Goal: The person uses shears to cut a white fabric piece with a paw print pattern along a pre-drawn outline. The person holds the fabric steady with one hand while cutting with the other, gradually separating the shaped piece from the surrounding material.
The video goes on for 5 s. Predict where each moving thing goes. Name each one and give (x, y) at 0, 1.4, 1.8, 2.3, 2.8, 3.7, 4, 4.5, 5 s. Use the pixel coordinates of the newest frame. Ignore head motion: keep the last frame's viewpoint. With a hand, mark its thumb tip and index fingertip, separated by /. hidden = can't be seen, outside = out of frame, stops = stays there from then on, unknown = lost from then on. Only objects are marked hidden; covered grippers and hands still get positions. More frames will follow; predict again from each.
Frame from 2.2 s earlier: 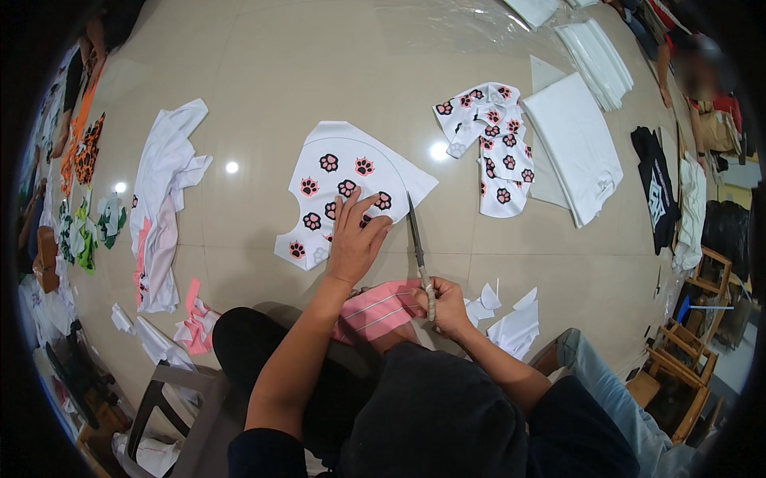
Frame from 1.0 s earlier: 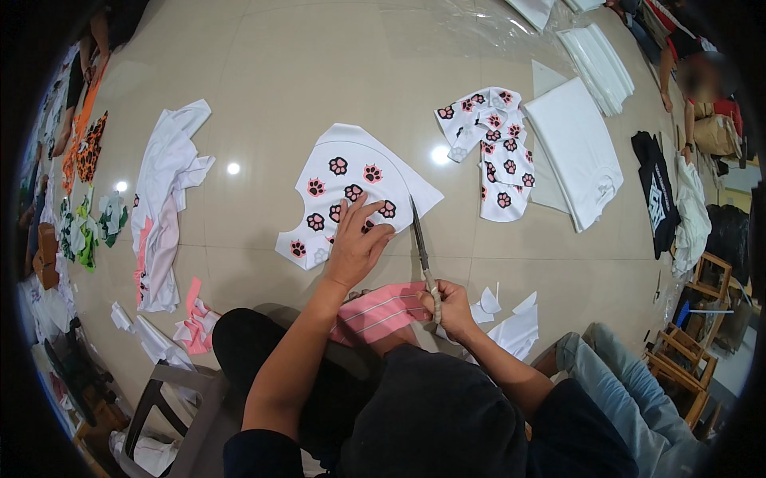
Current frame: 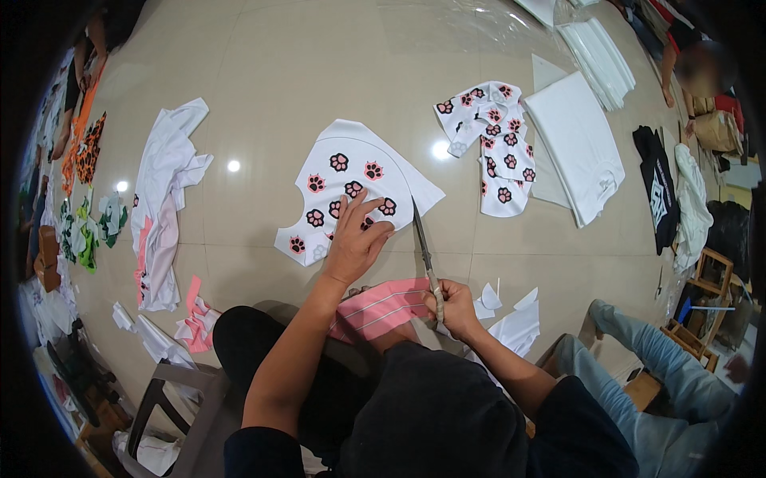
left hand: (387, 235)/(389, 229) (388, 238)/(389, 233) (390, 247)/(384, 237) (400, 238)/(398, 231) stops

